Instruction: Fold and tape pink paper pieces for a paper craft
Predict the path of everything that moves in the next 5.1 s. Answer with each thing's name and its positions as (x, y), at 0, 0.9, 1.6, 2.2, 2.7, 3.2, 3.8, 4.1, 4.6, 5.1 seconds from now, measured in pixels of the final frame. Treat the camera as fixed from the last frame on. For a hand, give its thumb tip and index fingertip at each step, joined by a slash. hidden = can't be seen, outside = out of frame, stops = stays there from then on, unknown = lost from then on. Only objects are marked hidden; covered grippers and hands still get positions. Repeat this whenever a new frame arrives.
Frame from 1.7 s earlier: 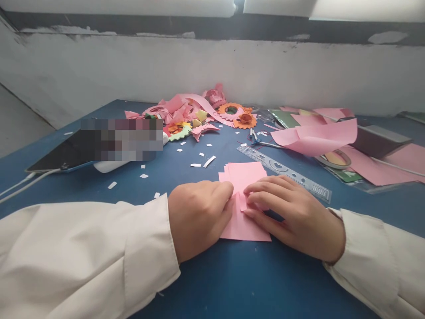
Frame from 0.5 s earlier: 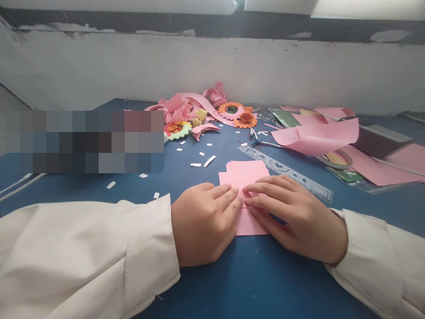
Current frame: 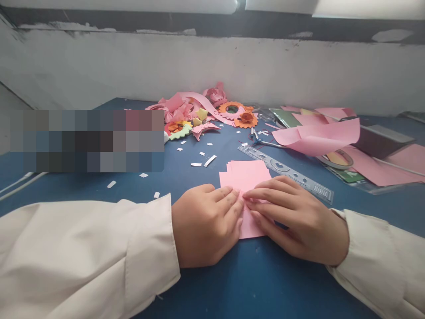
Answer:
left hand: (241, 220)/(248, 202) (244, 218)/(245, 210) (242, 215)/(246, 207) (243, 219)/(244, 211) (247, 234)/(231, 231) (245, 221)/(243, 213) (244, 222)/(245, 209) (243, 223)/(247, 207) (246, 223)/(245, 211) (247, 225)/(244, 213)
right hand: (258, 213)/(250, 214) (258, 220)/(245, 215) (259, 219)/(245, 217) (259, 221)/(246, 215) (257, 219)/(244, 213) (259, 214)/(245, 209) (257, 212)/(245, 201) (257, 213)/(244, 201) (255, 211)/(247, 204) (262, 204)/(273, 221)

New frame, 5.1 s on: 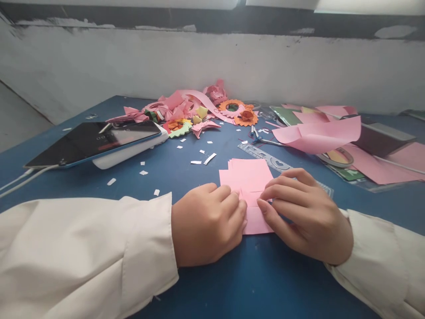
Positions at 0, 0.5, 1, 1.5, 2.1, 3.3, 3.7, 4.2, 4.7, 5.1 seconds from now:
left hand: (247, 222)/(244, 210) (245, 220)/(241, 212) (245, 221)/(244, 209) (246, 222)/(243, 208) (254, 241)/(230, 223) (242, 211)/(240, 211) (245, 219)/(233, 221) (252, 238)/(244, 223) (277, 288)/(247, 220) (275, 273)/(245, 218)
right hand: (262, 202)/(272, 218) (259, 211)/(242, 203) (269, 210)/(252, 210) (265, 217)/(253, 214) (258, 234)/(268, 230) (259, 211)/(261, 217) (259, 209)/(266, 220) (258, 208)/(267, 220) (256, 208)/(267, 220) (254, 205)/(268, 216)

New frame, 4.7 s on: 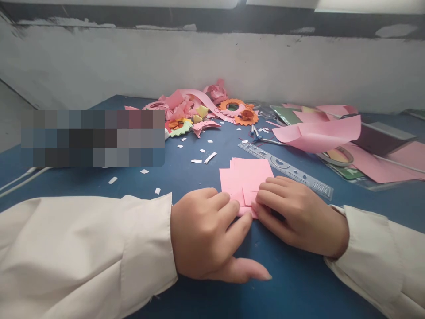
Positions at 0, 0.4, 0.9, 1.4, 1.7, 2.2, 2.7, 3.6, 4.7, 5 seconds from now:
left hand: (276, 283)/(247, 218) (274, 269)/(245, 216) (253, 240)/(243, 218) (249, 231)/(240, 221) (247, 229)/(238, 221) (248, 227)/(244, 219) (245, 226)/(237, 224) (249, 226)/(232, 223) (245, 235)/(229, 235) (245, 233)/(223, 240)
right hand: (256, 206)/(267, 218) (254, 203)/(267, 215) (255, 210)/(252, 212) (252, 220)/(250, 214) (252, 214)/(250, 213) (254, 216)/(251, 214) (258, 230)/(250, 219) (255, 243)/(235, 214) stops

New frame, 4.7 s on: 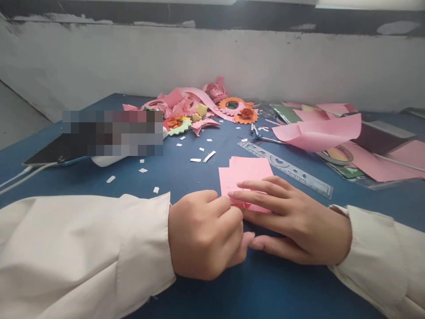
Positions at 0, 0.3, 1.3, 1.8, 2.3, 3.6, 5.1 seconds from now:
left hand: (245, 234)/(228, 234) (244, 233)/(222, 239) (244, 230)/(221, 239) (243, 229)/(220, 238) (245, 230)/(223, 237) (245, 229)/(229, 230) (245, 230)/(228, 232)
right hand: (253, 243)/(233, 212) (254, 241)/(234, 214) (262, 222)/(258, 227) (264, 220)/(263, 231) (263, 220)/(259, 228) (262, 221)/(260, 230) (258, 217)/(255, 219)

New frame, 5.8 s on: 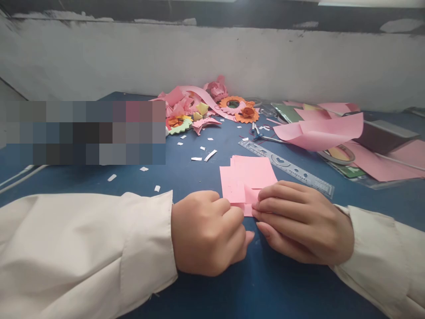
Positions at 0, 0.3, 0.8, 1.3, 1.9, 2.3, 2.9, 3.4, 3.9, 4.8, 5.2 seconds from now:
left hand: (248, 234)/(224, 239) (247, 223)/(232, 226) (235, 213)/(226, 223) (234, 205)/(226, 217) (230, 196)/(220, 208) (232, 197)/(221, 207) (231, 211)/(221, 221) (234, 208)/(233, 210) (241, 220)/(247, 220) (238, 211)/(244, 211) (236, 209)/(238, 211)
right hand: (259, 223)/(257, 223) (261, 219)/(261, 222) (252, 221)/(250, 214) (258, 209)/(257, 215) (257, 200)/(264, 209) (256, 198)/(265, 207) (269, 211)/(260, 221) (273, 209)/(269, 219) (254, 213)/(253, 212) (255, 201)/(254, 201) (255, 207)/(251, 206)

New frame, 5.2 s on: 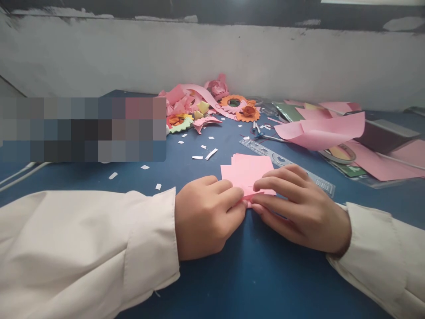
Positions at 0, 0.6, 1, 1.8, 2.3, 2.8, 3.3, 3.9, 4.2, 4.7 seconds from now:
left hand: (237, 207)/(239, 209) (238, 208)/(244, 206) (235, 207)/(239, 209) (238, 212)/(241, 212) (240, 213)/(243, 212) (239, 213)/(240, 213) (239, 213)/(241, 213) stops

